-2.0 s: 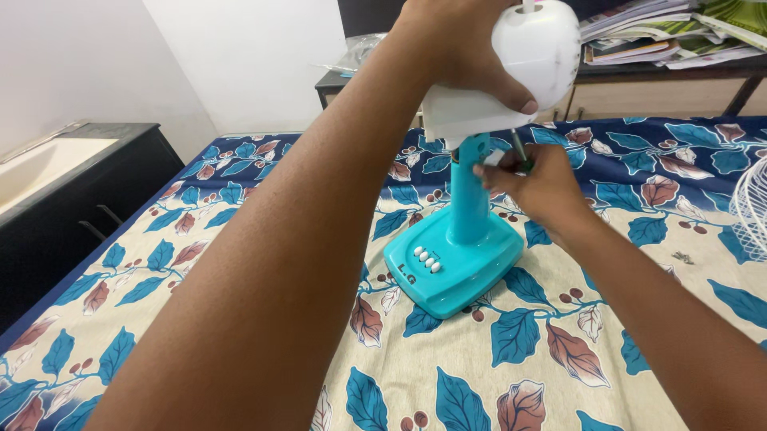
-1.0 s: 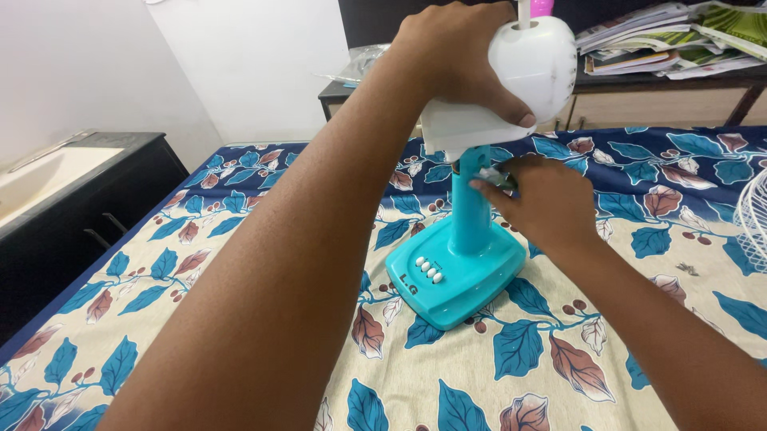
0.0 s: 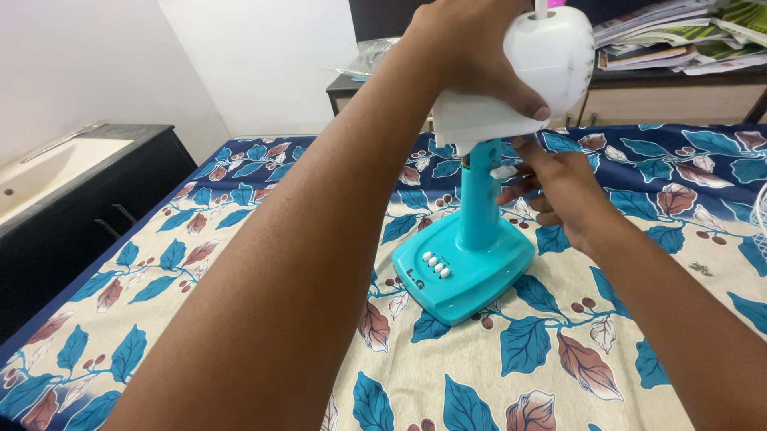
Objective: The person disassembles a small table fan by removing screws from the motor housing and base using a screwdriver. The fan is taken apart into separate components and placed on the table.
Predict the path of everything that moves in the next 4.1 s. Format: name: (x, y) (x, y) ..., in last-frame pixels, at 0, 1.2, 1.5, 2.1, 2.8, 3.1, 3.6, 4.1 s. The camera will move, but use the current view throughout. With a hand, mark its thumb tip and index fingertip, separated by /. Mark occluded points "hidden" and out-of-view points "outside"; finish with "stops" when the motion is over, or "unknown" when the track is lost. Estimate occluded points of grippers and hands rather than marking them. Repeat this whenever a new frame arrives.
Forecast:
teal and white table fan: (479, 175) (494, 179) (504, 177) (500, 181) (501, 186) (497, 183) stops
green-handled screwdriver: hidden (664, 240) (678, 248) (581, 225) (546, 182) (538, 178) (520, 184) hidden
bolt with white knob: (502, 174) (642, 236) (646, 249) (664, 245) stops
left hand: (525, 125)/(527, 17) (496, 163)/(456, 45) (503, 158)/(453, 39) (485, 174)/(443, 53) (490, 172)/(434, 66) (486, 172)/(429, 64) (478, 172)/(436, 65) (472, 177)/(435, 67)
right hand: (512, 141)/(502, 177) (635, 247)/(651, 245) (659, 237)/(664, 234) (560, 226)/(558, 223) (535, 178)/(527, 167) (525, 175)/(519, 167) (515, 168)/(496, 194) (529, 184)/(517, 166)

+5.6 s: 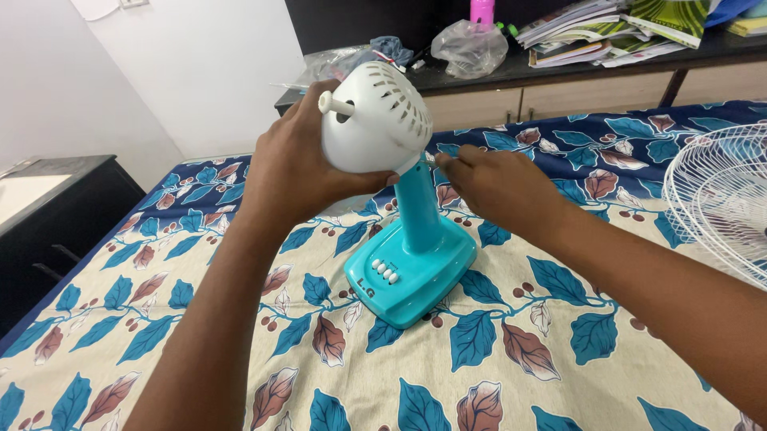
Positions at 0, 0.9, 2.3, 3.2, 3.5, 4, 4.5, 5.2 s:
green-handled screwdriver: (436, 165) (438, 172) hidden (451, 176) (436, 166) (439, 173) (450, 167) (437, 170)
right hand: (456, 178)/(442, 152) (443, 175)/(438, 191) (449, 186)/(432, 158) (445, 180)/(439, 183) (449, 181)/(439, 165) (450, 184)/(433, 175) (441, 156)/(446, 180) (445, 175)/(432, 180)

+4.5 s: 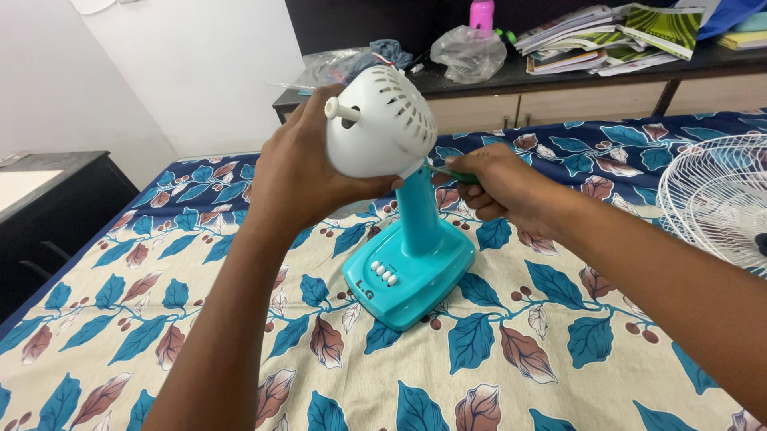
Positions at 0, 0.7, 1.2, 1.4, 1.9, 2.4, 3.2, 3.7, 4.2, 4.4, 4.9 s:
green-handled screwdriver: (453, 175) (440, 177) (441, 175) (452, 180) (460, 195) (459, 177) (459, 187) (449, 182) (439, 170) (454, 182) (442, 170)
right hand: (444, 163)/(448, 187) (447, 182)/(434, 187) (447, 182)/(437, 183) (450, 187)/(443, 180) (448, 184)/(431, 203) (449, 182)/(447, 179) (449, 173)/(433, 196) (449, 189)/(444, 178) (465, 206)/(444, 165) (451, 190)/(443, 176) (453, 186)/(451, 175)

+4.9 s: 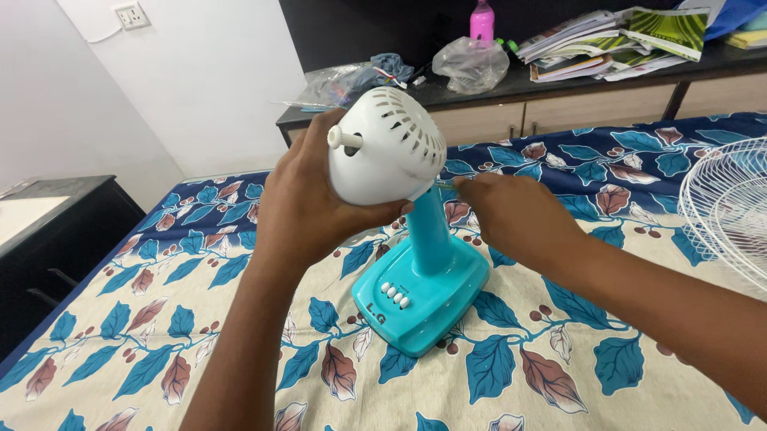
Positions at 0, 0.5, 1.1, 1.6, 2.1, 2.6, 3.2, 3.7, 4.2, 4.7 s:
teal and white table fan: (427, 219) (428, 220) (424, 219) (428, 221) (420, 219) (415, 218) (407, 239) (440, 281) (437, 274) (404, 232)
green-handled screwdriver: (447, 183) (469, 205) (447, 185) (452, 192) (415, 226) (445, 215) (445, 210) (473, 259) (471, 260) (448, 249)
left hand: (407, 215)/(343, 113) (411, 216)/(347, 118) (410, 216)/(344, 116) (410, 215)/(344, 114) (410, 213)/(348, 119) (393, 211)/(315, 119) (331, 312)/(273, 271) (342, 333)/(348, 343) (351, 327)/(361, 320) (313, 301)/(290, 266)
right hand: (459, 199)/(456, 188) (458, 189)/(440, 219) (464, 204)/(457, 190) (460, 197)/(448, 208) (444, 240)/(427, 221) (413, 246)/(414, 194) (440, 239)/(452, 203) (477, 253)/(474, 239) (473, 259)/(470, 241) (448, 246)/(431, 197)

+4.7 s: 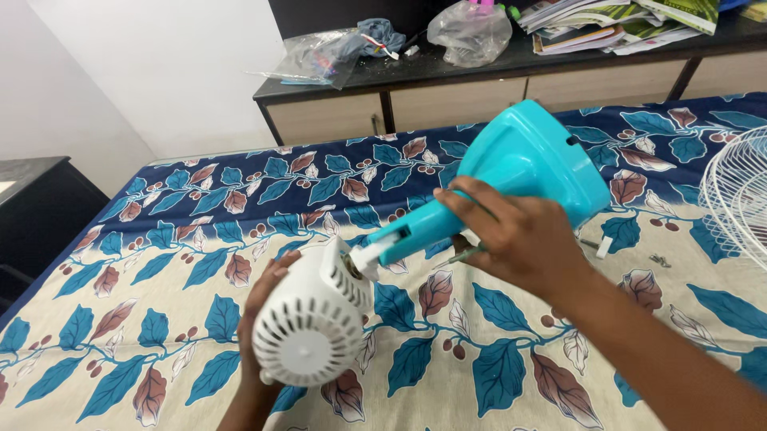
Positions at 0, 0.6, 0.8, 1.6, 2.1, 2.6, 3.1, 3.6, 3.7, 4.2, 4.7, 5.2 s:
teal and white table fan: (410, 235) (386, 208) (385, 206) (408, 212) (413, 209) (422, 216) stops
green-handled screwdriver: (460, 255) (422, 192) (390, 230) (392, 258) (382, 253) (397, 249) (393, 249) (411, 257) stops
small metal screw: hidden (336, 236) (336, 236) (336, 236) (336, 236) (367, 255) stops
left hand: (305, 313)/(277, 272) (321, 316)/(303, 288) (327, 319)/(317, 302) (357, 330)/(338, 299) (359, 325)/(333, 293) (362, 330)/(314, 283) (360, 325)/(314, 282) stops
right hand: (459, 250)/(443, 195) (400, 227)/(410, 177) (406, 237)/(411, 232) (395, 269)/(387, 247) (392, 271)/(384, 250) (405, 262)/(411, 262) (413, 263)/(403, 249) (408, 269)/(411, 250) (406, 269)/(409, 250) (400, 264)/(408, 251) (404, 270)/(407, 251) (405, 272)/(411, 253)

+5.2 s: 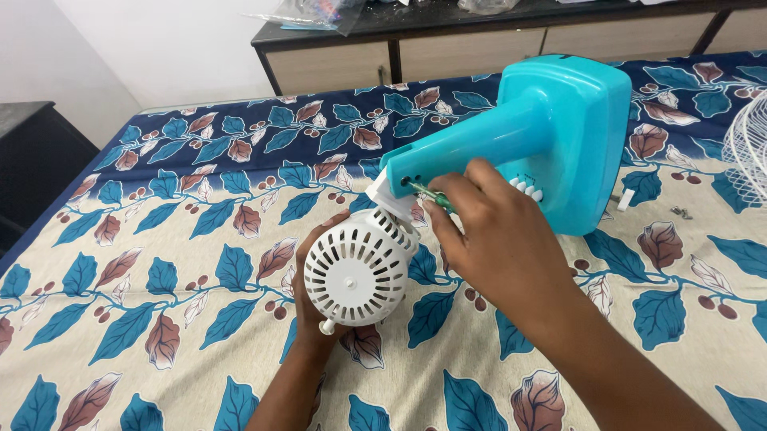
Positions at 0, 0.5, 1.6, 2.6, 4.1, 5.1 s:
teal and white table fan: (437, 157) (438, 157) (402, 158) (400, 160) (411, 160) (416, 162)
green-handled screwdriver: (431, 195) (436, 193) (386, 235) (702, 218) (410, 196) (394, 179)
small metal screw: (406, 181) (407, 182) hidden (666, 212) (663, 203) (663, 203)
left hand: (374, 268)/(331, 224) (383, 276)/(331, 224) (345, 279)/(319, 242) (346, 280)/(321, 242) (358, 277)/(327, 230) (365, 278)/(329, 225)
right hand: (431, 210)/(436, 191) (437, 202)/(447, 195) (393, 243)/(392, 239) (667, 218)/(675, 207) (402, 206)/(403, 188) (413, 203)/(406, 186)

